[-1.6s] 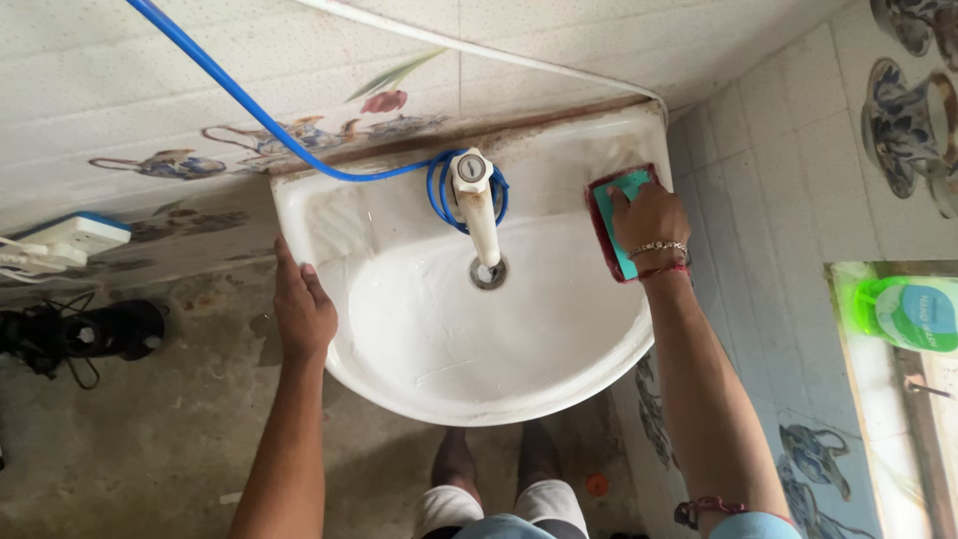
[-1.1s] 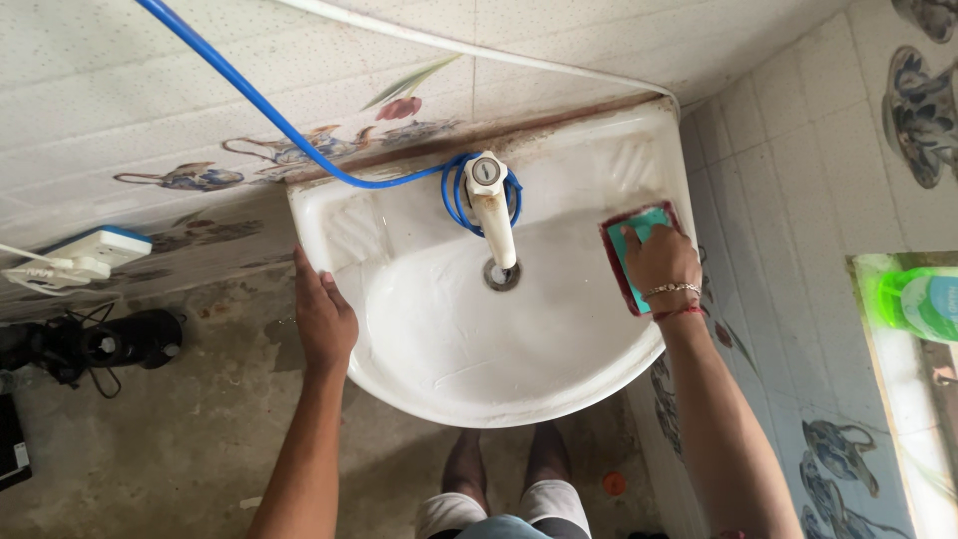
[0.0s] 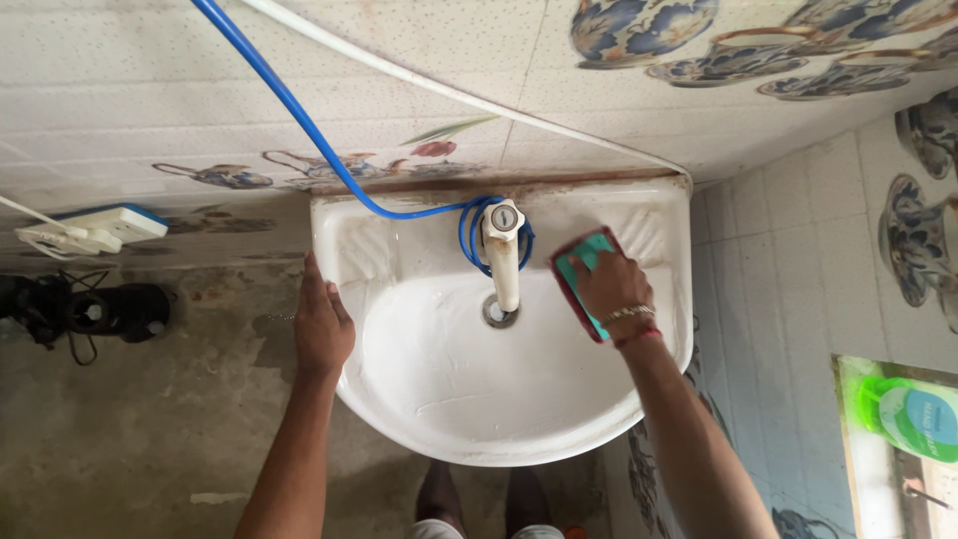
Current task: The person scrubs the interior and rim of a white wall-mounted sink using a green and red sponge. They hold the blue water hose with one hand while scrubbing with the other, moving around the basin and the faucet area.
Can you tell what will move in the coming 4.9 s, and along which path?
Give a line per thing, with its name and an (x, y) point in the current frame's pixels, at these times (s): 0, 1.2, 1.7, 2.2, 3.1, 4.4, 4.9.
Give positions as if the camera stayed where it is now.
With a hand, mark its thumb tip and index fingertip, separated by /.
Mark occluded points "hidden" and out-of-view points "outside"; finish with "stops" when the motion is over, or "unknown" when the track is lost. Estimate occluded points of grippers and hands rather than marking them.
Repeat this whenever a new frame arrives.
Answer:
green and red scrub sponge: (591, 281) (635, 244) (612, 243) (648, 234) (610, 229) (574, 245) (592, 246)
left hand: (332, 287)/(307, 254) (334, 287)/(309, 254) (334, 285)/(310, 251) (332, 284)/(307, 251) (330, 284)/(307, 252) (362, 288)/(331, 252) (531, 241)/(527, 247)
right hand: (574, 261)/(594, 273) (620, 211)/(646, 225) (587, 258)/(610, 249) (621, 246)/(645, 241) (586, 250)/(613, 240) (547, 252)/(572, 254) (569, 256)/(587, 255)

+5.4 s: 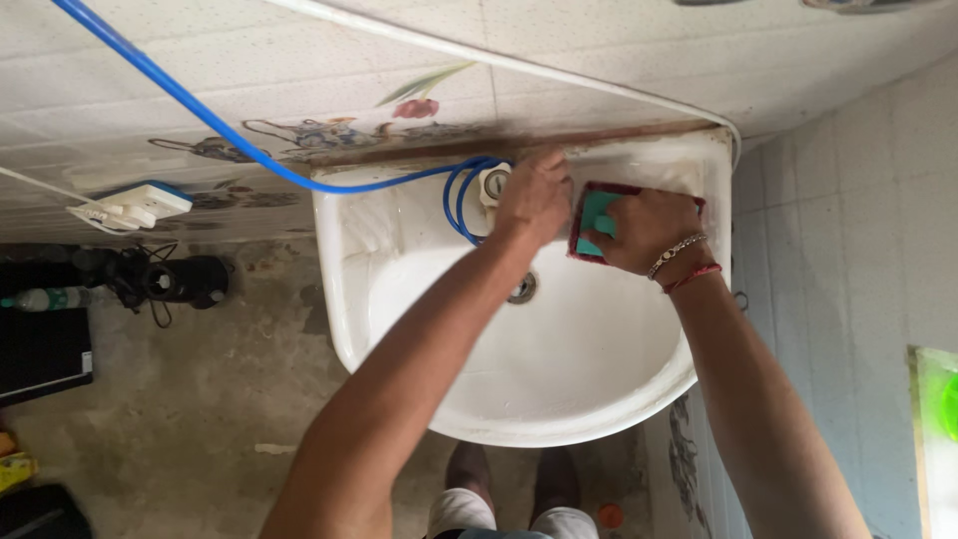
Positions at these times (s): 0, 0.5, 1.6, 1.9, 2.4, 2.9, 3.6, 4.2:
green and red scrub sponge: (621, 225) (614, 220) (587, 250) (593, 223) (588, 242) (588, 248) (586, 251) (583, 255)
blue water hose: (299, 180) (294, 167) (303, 139) (305, 141) (299, 142) (296, 145) (291, 143) (315, 127)
left hand: (528, 220)/(531, 208) (523, 225)/(513, 219) (541, 225)/(537, 211) stops
right hand: (593, 240)/(620, 236) (581, 230)/(597, 206) (549, 258)/(561, 244) (543, 225)/(557, 207) (546, 243)/(560, 233) (548, 253)/(558, 239) (547, 258)/(558, 244) (550, 265)/(555, 245)

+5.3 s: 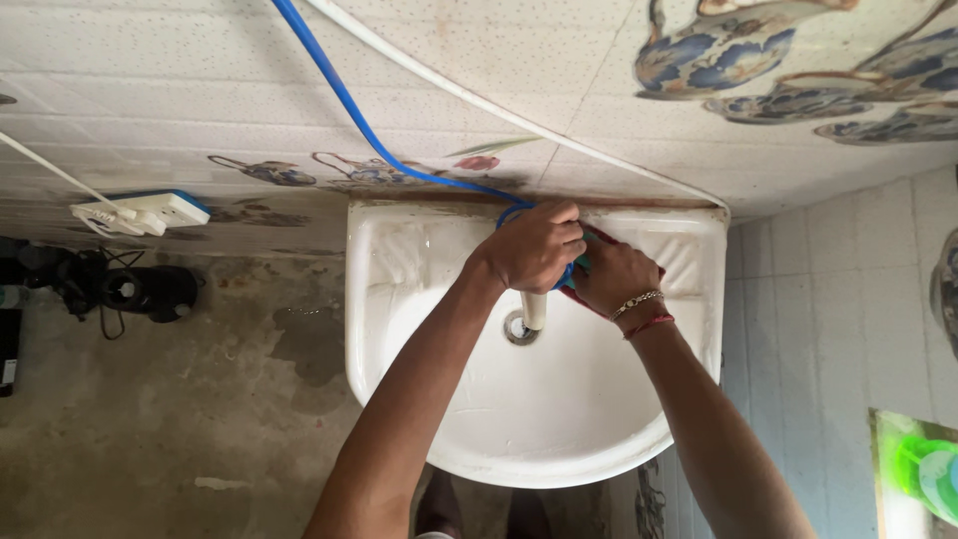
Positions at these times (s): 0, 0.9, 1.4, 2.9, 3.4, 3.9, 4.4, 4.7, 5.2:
green and red scrub sponge: (602, 269) (606, 277) (609, 262) (602, 290) (599, 307) (608, 297) (612, 274) (617, 306) (623, 286)
blue water hose: (389, 160) (381, 165) (376, 164) (380, 166) (370, 166) stops
right hand: (572, 266)/(581, 259) (576, 276)/(583, 251) (578, 258)/(590, 252) (576, 278)/(593, 279) (577, 294)/(595, 298) (588, 280)/(605, 285) (593, 254)/(612, 264) (597, 292)/(616, 299) (604, 263)/(622, 274)

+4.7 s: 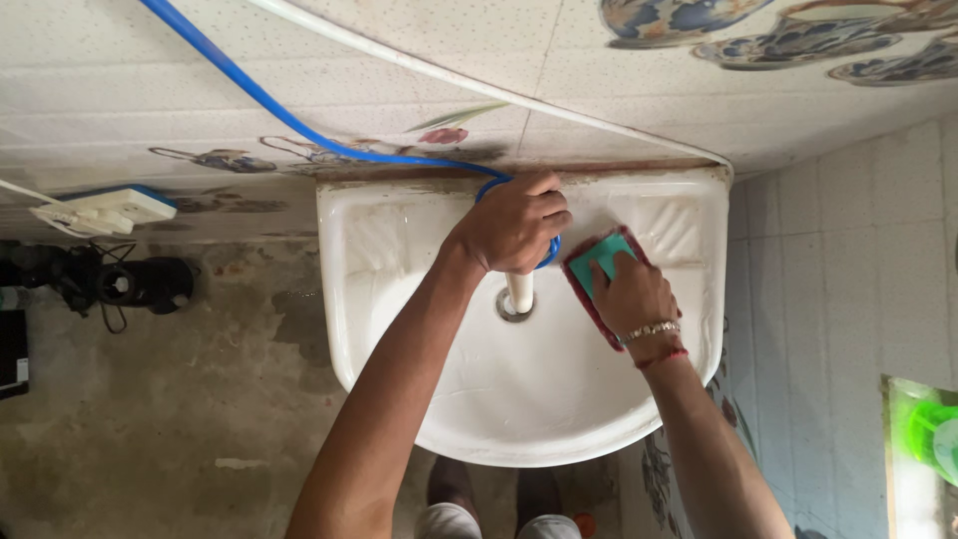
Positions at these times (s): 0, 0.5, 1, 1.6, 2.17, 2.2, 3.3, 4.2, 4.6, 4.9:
green and red scrub sponge: (615, 281) (621, 260) (607, 246) (597, 244) (623, 242) (611, 242) (589, 243) (593, 243) (664, 242) (580, 248)
blue water hose: (337, 148) (336, 152) (332, 148) (307, 151) stops
right hand: (594, 268)/(615, 275) (600, 237)/(620, 248) (581, 224)/(601, 237) (567, 227)/(586, 234) (610, 217)/(631, 223) (595, 218)/(614, 225) (571, 221)/(589, 229) (574, 222)/(592, 227) (658, 212)/(676, 223) (560, 229)/(576, 234)

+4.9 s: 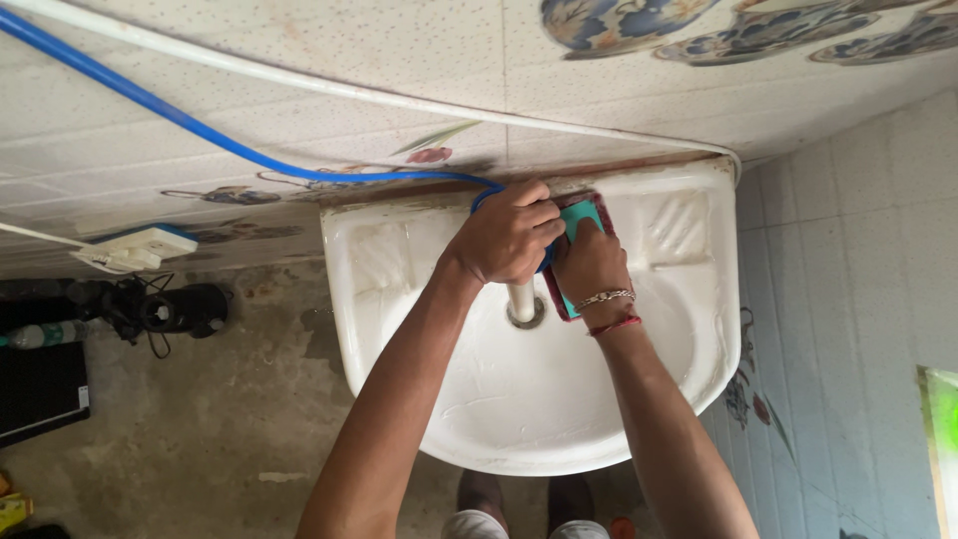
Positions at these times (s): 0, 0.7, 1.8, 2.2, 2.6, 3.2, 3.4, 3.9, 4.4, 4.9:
green and red scrub sponge: (584, 252) (601, 245) (599, 245) (678, 237) (603, 261) (677, 253) (679, 279) (677, 262) (677, 239) (678, 284)
right hand: (562, 234)/(579, 238) (585, 219)/(600, 229) (581, 227)/(597, 230) (672, 210)/(693, 218) (588, 245)/(606, 248) (670, 224)/(691, 233) (671, 250)/(691, 257) (666, 234)/(687, 241) (670, 208)/(689, 216) (664, 258)/(685, 265)

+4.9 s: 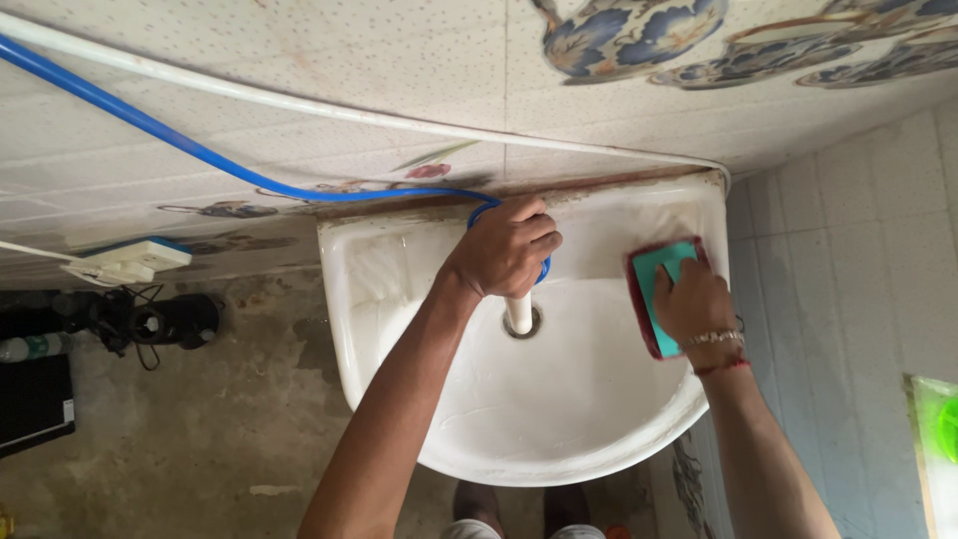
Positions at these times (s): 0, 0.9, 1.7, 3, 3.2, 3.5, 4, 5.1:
green and red scrub sponge: (672, 295) (671, 251) (672, 279) (658, 250) (665, 295) (660, 269) (660, 306) (660, 250)
blue water hose: (293, 192) (302, 191) (317, 190) (297, 173) stops
right hand: (658, 270)/(679, 276) (661, 225)/(679, 234) (663, 249)/(680, 259) (652, 229)/(666, 237) (652, 270)/(667, 280) (651, 241)/(665, 248) (647, 281)/(662, 288) (650, 220)/(662, 231)

